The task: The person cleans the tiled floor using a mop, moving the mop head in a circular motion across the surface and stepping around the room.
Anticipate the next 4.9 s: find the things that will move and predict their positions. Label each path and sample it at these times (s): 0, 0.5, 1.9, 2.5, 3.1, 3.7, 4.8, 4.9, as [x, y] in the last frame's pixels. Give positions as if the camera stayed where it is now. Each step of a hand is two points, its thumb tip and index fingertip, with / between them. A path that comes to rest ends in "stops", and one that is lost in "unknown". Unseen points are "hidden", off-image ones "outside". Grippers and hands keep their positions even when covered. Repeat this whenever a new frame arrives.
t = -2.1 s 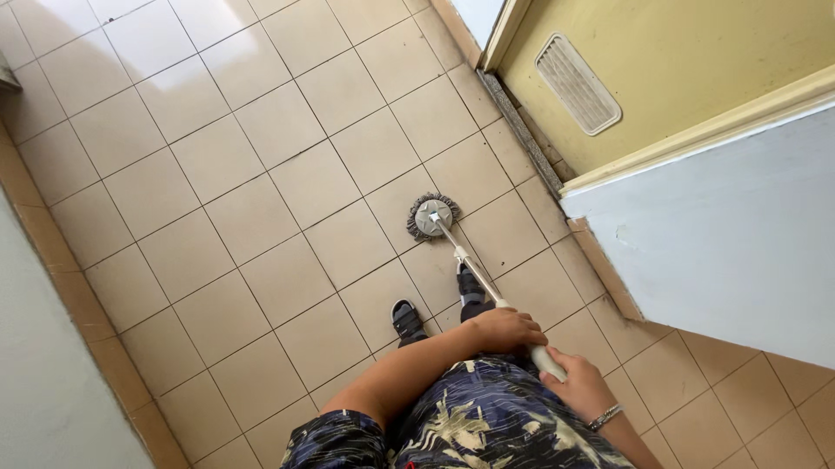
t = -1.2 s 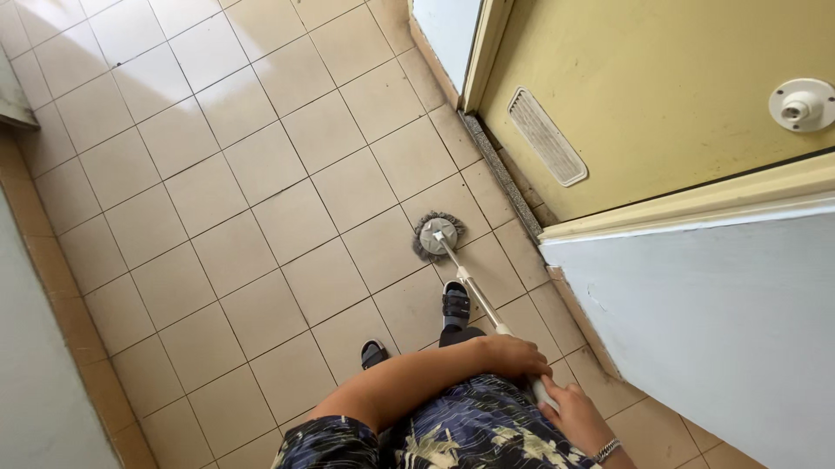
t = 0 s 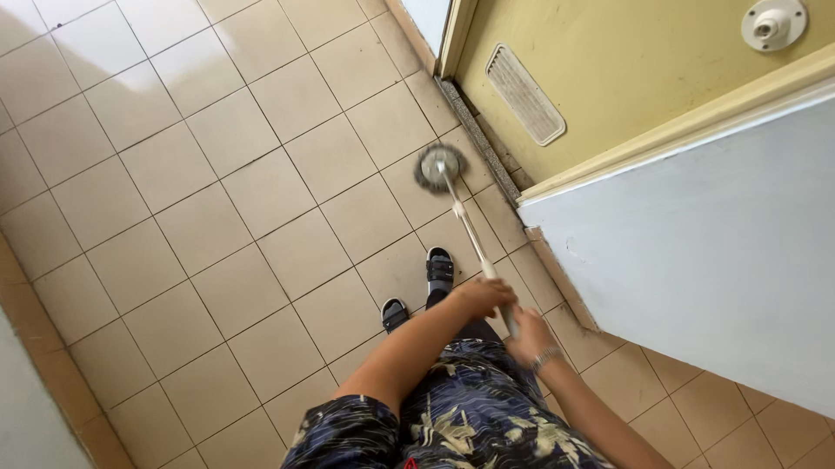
spin mop with round gray head: [459, 210] [402, 276] [441, 353] [363, 369] [327, 401] [415, 386] [496, 335] [519, 358]
left hand: [493, 318]/[518, 303] [489, 380]/[488, 356] [549, 421]/[540, 398] [466, 436]/[462, 418] [441, 451]/[435, 431] outside/[513, 465] [552, 438]/[571, 411] [589, 465]/[608, 450]
right hand: [511, 342]/[514, 320] [499, 386]/[497, 362] [578, 438]/[562, 421] [488, 457]/[471, 434] [453, 468]/[440, 433] outside [575, 448]/[575, 416] outside/[611, 447]

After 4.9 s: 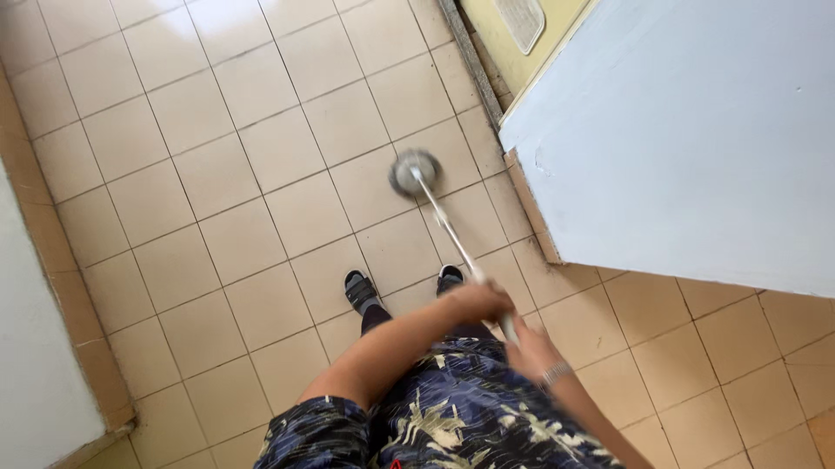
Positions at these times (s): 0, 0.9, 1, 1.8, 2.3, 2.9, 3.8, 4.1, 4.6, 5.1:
spin mop with round gray head: [441, 215] [405, 289] [377, 284] [287, 325] [330, 333] [374, 287] [478, 289] [513, 297] [466, 330] [362, 334]
left hand: [491, 323]/[513, 312] [492, 382]/[484, 352] [463, 365]/[457, 342] [376, 370]/[372, 367] [422, 426]/[433, 416] [436, 387]/[450, 368] [550, 402]/[560, 399] [570, 408]/[586, 398] [539, 429]/[537, 400] [445, 404]/[442, 378]
right hand: [511, 341]/[519, 313] [502, 393]/[501, 378] [470, 374]/[471, 357] [381, 410]/[377, 387] [433, 455]/[432, 413] [444, 412]/[452, 376] [560, 409]/[561, 416] [584, 427]/[589, 411] [564, 459]/[550, 426] [462, 453]/[456, 403]

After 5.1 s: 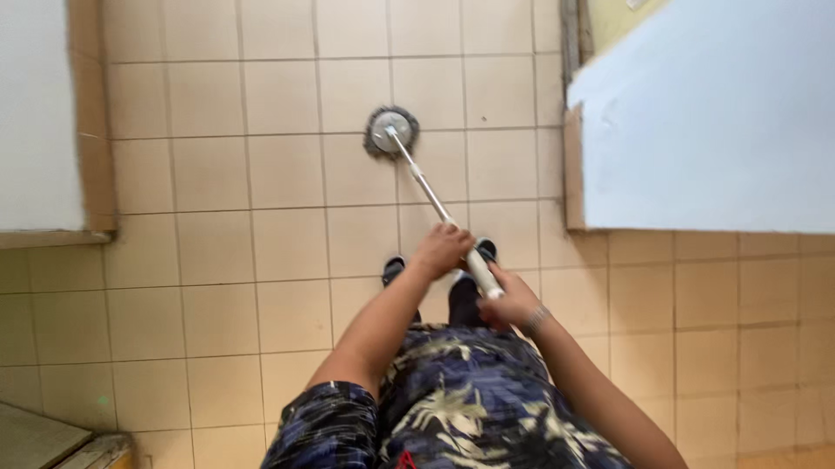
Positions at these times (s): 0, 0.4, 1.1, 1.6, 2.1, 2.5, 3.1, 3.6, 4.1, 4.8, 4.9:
spin mop with round gray head: [416, 171] [394, 224] [352, 239] [375, 231] [506, 266] [531, 289] [501, 269] [472, 349] [428, 361] [389, 352] [413, 386]
left hand: [469, 269]/[475, 245] [460, 310]/[464, 289] [438, 316]/[437, 293] [461, 305]/[469, 289] [552, 347]/[560, 332] [566, 393]/[582, 373] [515, 382]/[530, 349] [516, 465]/[522, 438] outside/[484, 451] outside/[481, 448] outside
right hand: [482, 304]/[484, 268] [469, 331]/[477, 303] [438, 347]/[435, 313] [480, 336]/[469, 313] [577, 383]/[576, 363] [589, 417]/[589, 393] [524, 397]/[526, 357] outside/[525, 449] outside outside/[471, 461] outside

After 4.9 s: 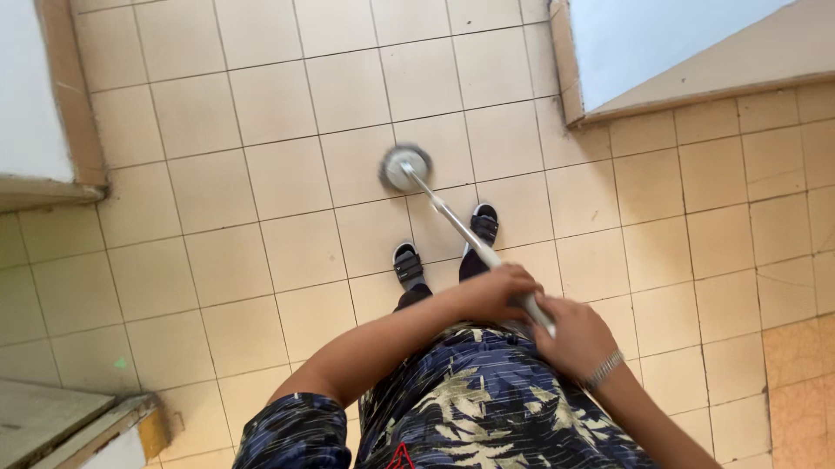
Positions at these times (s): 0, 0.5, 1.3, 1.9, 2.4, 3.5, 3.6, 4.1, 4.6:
spin mop with round gray head: [438, 205] [467, 152] [565, 145] [624, 179] [607, 102] [506, 295] [485, 291] [456, 328] [438, 333]
left hand: [524, 324]/[540, 297] [526, 275]/[536, 250] [594, 269]/[614, 245] [665, 303]/[682, 296] [625, 232]/[638, 208] [618, 399]/[615, 364] [592, 392]/[586, 359] [571, 425]/[560, 395] [544, 402]/[545, 381]
right hand: [536, 325]/[536, 299] [529, 273]/[531, 261] [616, 267]/[616, 258] [693, 310]/[694, 296] [647, 239]/[645, 219] [635, 403]/[616, 381] [604, 393]/[588, 360] [588, 444]/[576, 423] [561, 420]/[549, 383]

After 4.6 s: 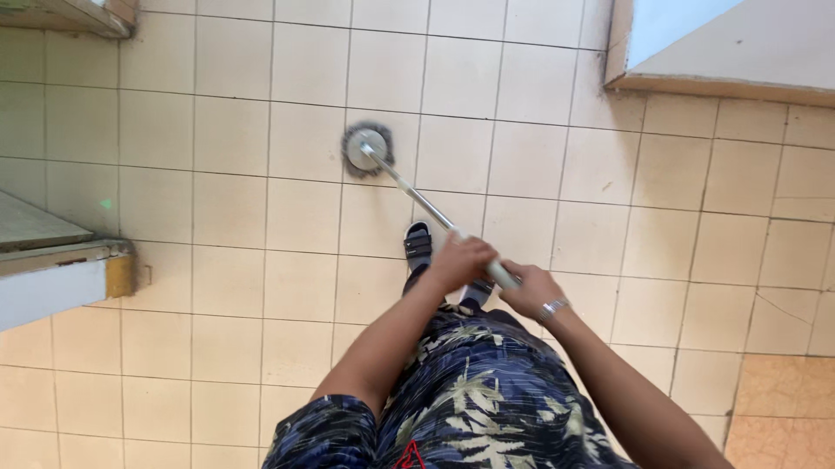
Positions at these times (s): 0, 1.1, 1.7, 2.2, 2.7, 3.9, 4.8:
spin mop with round gray head: [403, 184] [569, 246] [598, 185] [602, 261] [569, 295] [622, 331] [661, 289]
left hand: [491, 285]/[498, 264] [591, 372]/[606, 372] [581, 299]/[603, 282] [597, 379]/[613, 374] [579, 443]/[588, 412] [592, 429]/[605, 425] [614, 388]/[642, 374]
right hand: [502, 294]/[501, 262] [603, 397]/[605, 371] [589, 310]/[589, 294] [612, 391]/[603, 376] [601, 441]/[589, 421] [610, 455]/[600, 440] [636, 384]/[621, 387]

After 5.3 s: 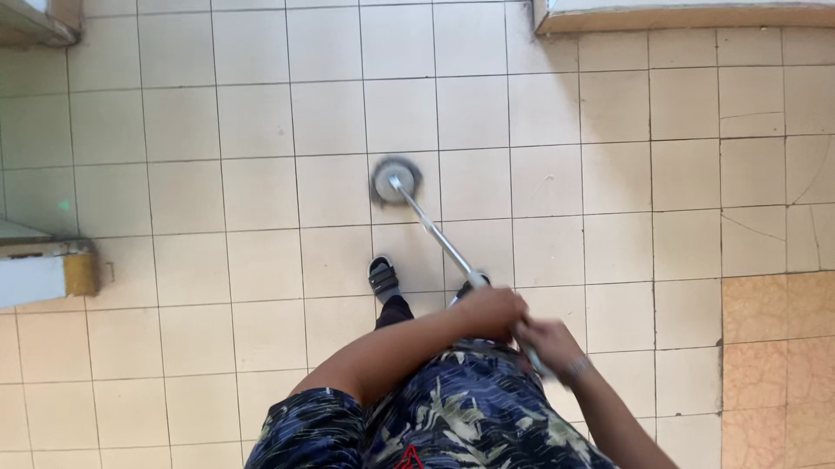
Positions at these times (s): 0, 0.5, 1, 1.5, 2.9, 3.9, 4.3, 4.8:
spin mop with round gray head: [428, 224] [380, 259] [302, 210] [301, 177] [106, 161] [68, 25] [51, 9] outside
left hand: [504, 338]/[515, 325] [466, 340]/[470, 323] [389, 276]/[397, 258] [409, 232]/[408, 214] [231, 195]/[228, 178] [202, 114]/[197, 98] [176, 89]/[170, 75] [130, 64]/[130, 48]
right hand: [518, 325]/[517, 343] [479, 338]/[482, 338] [394, 274]/[398, 266] [403, 235]/[401, 203] [179, 201]/[185, 179] [125, 83]/[131, 81] [93, 57]/[106, 44] [67, 36]/[63, 20]

